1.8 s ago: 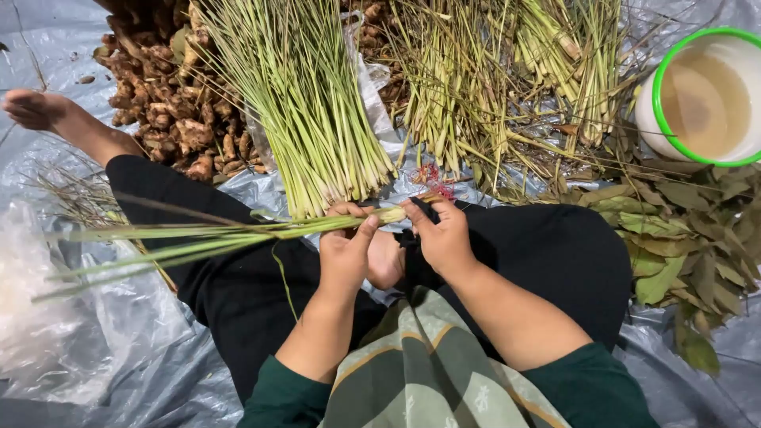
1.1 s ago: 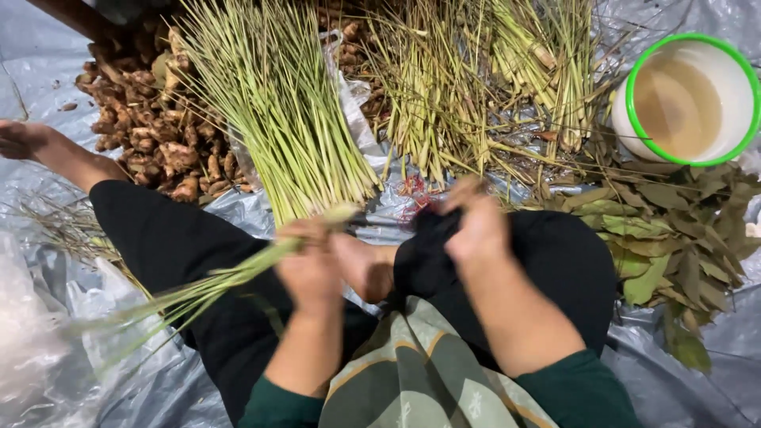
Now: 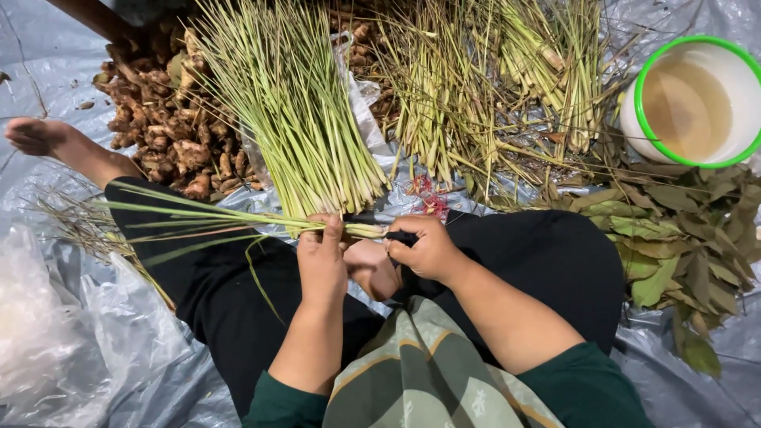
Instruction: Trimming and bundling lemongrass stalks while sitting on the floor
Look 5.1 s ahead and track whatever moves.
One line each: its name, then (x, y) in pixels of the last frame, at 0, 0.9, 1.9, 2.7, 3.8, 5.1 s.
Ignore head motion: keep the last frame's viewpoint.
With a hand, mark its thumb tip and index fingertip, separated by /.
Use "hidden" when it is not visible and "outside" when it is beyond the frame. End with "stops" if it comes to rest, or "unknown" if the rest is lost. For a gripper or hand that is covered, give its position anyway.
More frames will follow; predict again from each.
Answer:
long green lemongrass stalk: (244, 221) (277, 155) (285, 173) (274, 171) (290, 174) (408, 167)
small black cloth: (402, 239) (396, 249) (389, 270) (387, 278) (535, 158) (420, 225)
left hand: (332, 218)/(335, 226) (364, 245)/(353, 219) (358, 245)/(334, 229) (355, 245)/(331, 229) (347, 235)/(342, 212) (386, 243)/(389, 256)
right hand: (386, 242)/(389, 245) (373, 269)/(364, 243) (375, 276)/(363, 266) (369, 285)/(370, 280) (521, 146)/(532, 125) (402, 223)/(406, 221)

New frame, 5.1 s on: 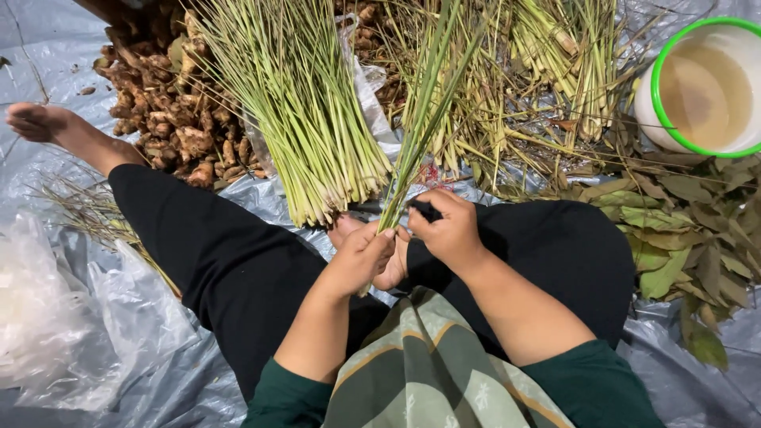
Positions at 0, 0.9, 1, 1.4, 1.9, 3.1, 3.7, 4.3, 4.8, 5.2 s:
long green lemongrass stalk: (414, 152) (404, 169) (407, 169) (405, 172) (403, 174) (423, 148) (414, 143) (375, 141) (395, 153) (392, 163)
small black cloth: (426, 212) (462, 199) (457, 199) (445, 200) (450, 197) (412, 209) (406, 204) (545, 123) (427, 189) (435, 179)
left hand: (391, 230)/(394, 243) (396, 239)/(409, 237) (396, 241)/(410, 242) (392, 239)/(408, 242) (387, 237)/(403, 244) (392, 225)/(385, 227) (393, 218)/(383, 223) (383, 222)/(375, 198) (399, 241)/(387, 208) (402, 239)/(398, 207)
right hand: (407, 209)/(411, 207) (436, 204)/(436, 193) (418, 211)/(417, 205) (409, 220)/(396, 214) (406, 225)/(399, 219) (396, 212)/(400, 217) (390, 200)/(391, 208) (534, 111)/(542, 108) (411, 190)/(408, 187) (416, 177)/(421, 169)

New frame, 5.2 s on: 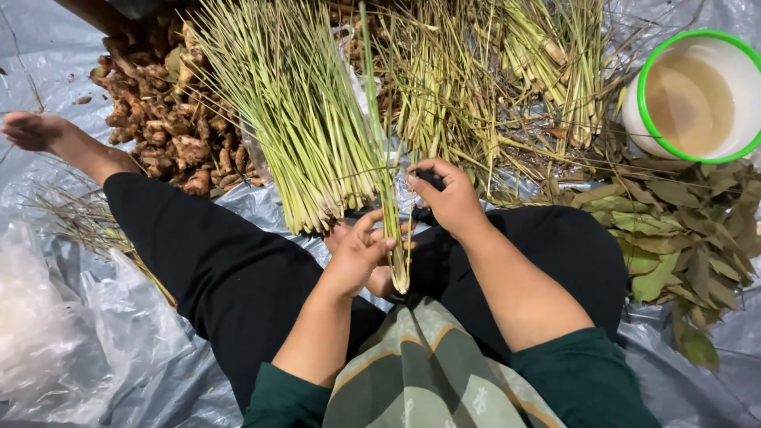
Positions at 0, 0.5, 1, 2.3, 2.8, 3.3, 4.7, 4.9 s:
long green lemongrass stalk: (384, 166) (390, 164) (396, 164) (289, 158) (271, 146) (309, 146) (259, 154) (270, 156)
small black cloth: (427, 182) (429, 182) (424, 191) (469, 157) (385, 240) (377, 250) (405, 231) (402, 234)
left hand: (394, 241)/(391, 210) (391, 237)/(388, 206) (391, 235)/(384, 206) (355, 209)/(356, 199) (351, 205)/(346, 198) (372, 218)/(369, 209) (380, 236)/(362, 200) (371, 228)/(355, 201)
right hand: (408, 180)/(413, 172) (413, 173)/(412, 175) (396, 195)/(401, 179) (494, 126)/(487, 121) (381, 234)/(394, 251) (373, 241)/(379, 240) (382, 235)/(387, 234) (386, 236)/(385, 228)

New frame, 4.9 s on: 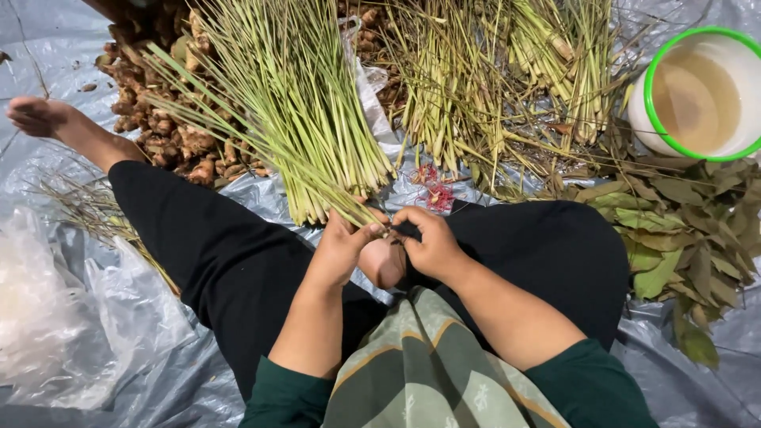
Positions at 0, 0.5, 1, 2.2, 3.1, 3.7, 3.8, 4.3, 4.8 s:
long green lemongrass stalk: (279, 151) (345, 120) (351, 121) (410, 155) (431, 149) (446, 197) (452, 201) (377, 254) (371, 142)
small black cloth: (409, 232) (509, 161) (439, 179) (386, 226) (384, 224) (442, 178) (465, 163) (597, 113) (388, 225)
left hand: (378, 225)/(363, 198) (384, 225)/(373, 205) (387, 232)/(373, 214) (401, 260)/(374, 239) (387, 257)/(366, 216) (383, 281)/(362, 242) (381, 285)/(364, 247) (345, 312)/(350, 289) (379, 252)/(368, 240)
right hand: (393, 234)/(392, 226) (524, 154)/(517, 150) (452, 173)/(452, 148) (387, 231)/(384, 221) (384, 225)/(382, 224) (442, 176)/(447, 174) (465, 163)/(470, 158) (605, 117)/(602, 106) (411, 224)/(403, 228)

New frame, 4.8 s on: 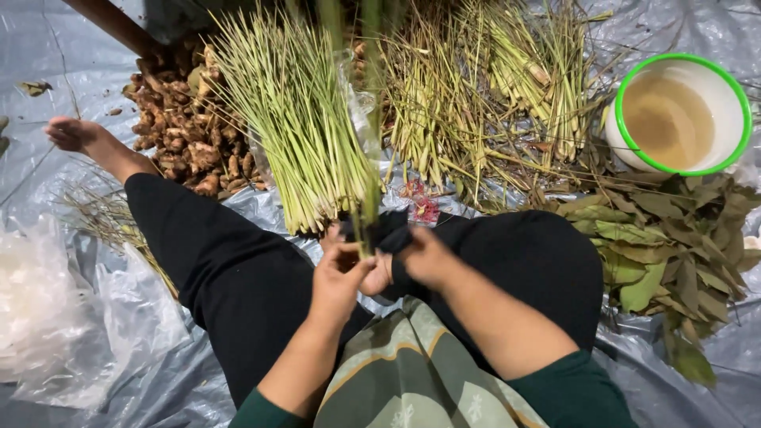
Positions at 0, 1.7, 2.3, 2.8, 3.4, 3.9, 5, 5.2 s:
long green lemongrass stalk: (365, 155) (380, 147) (374, 159) (386, 176) (329, 165) (341, 166) (299, 181) (301, 180)
small black cloth: (383, 233) (389, 242) (376, 248) (527, 143) (397, 220) (395, 252) (387, 262) (385, 261)
left hand: (374, 259)/(363, 247) (365, 273)/(371, 255) (376, 275)/(372, 270) (383, 289)/(385, 277) (362, 271)/(358, 261) (376, 275)/(368, 266) (370, 273)/(369, 263) (365, 270)/(364, 264)
right hand: (405, 232)/(397, 237) (418, 262)/(415, 215) (403, 225)/(414, 216) (536, 151)/(538, 147) (399, 225)/(389, 195) (371, 251)/(368, 231) (371, 273)/(377, 268) (367, 270)/(375, 269)

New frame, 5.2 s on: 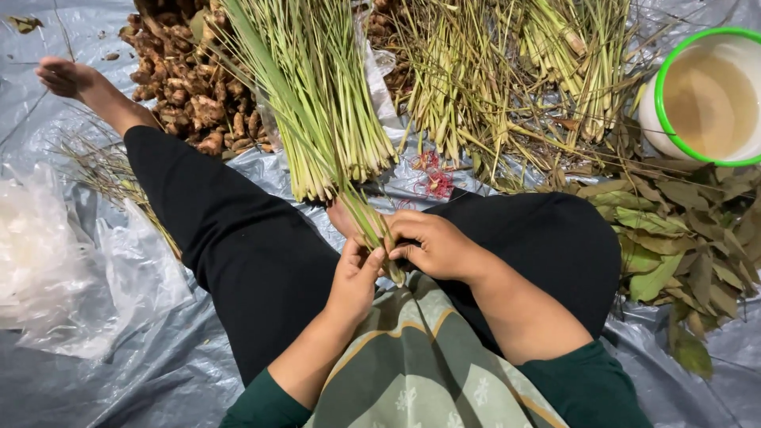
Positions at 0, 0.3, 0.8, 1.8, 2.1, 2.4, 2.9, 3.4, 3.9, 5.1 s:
long green lemongrass stalk: (321, 152) (322, 156) (353, 149) (369, 151) (352, 152) (329, 152) (275, 126) (302, 138) (356, 134) (355, 127)
small black cloth: (405, 245) (409, 242) hidden hidden hidden hidden hidden (513, 148) (418, 193) (406, 198)
left hand: (380, 251)/(379, 245) (379, 251)/(378, 242) (392, 261)/(382, 241) (389, 259)/(382, 239) (382, 252)/(374, 236) (393, 257)/(378, 239) (350, 226)/(336, 214) (361, 238)/(352, 215) (375, 240)/(380, 227) (361, 242)/(378, 240)
right hand: (386, 253)/(394, 252) (386, 249)/(393, 247) (390, 226)/(379, 211) (378, 240)/(390, 234) (377, 243)/(387, 240) (380, 242)/(386, 233) (395, 245)/(395, 241) (544, 130)/(540, 126) (431, 182)/(415, 180) (413, 187)/(397, 195)

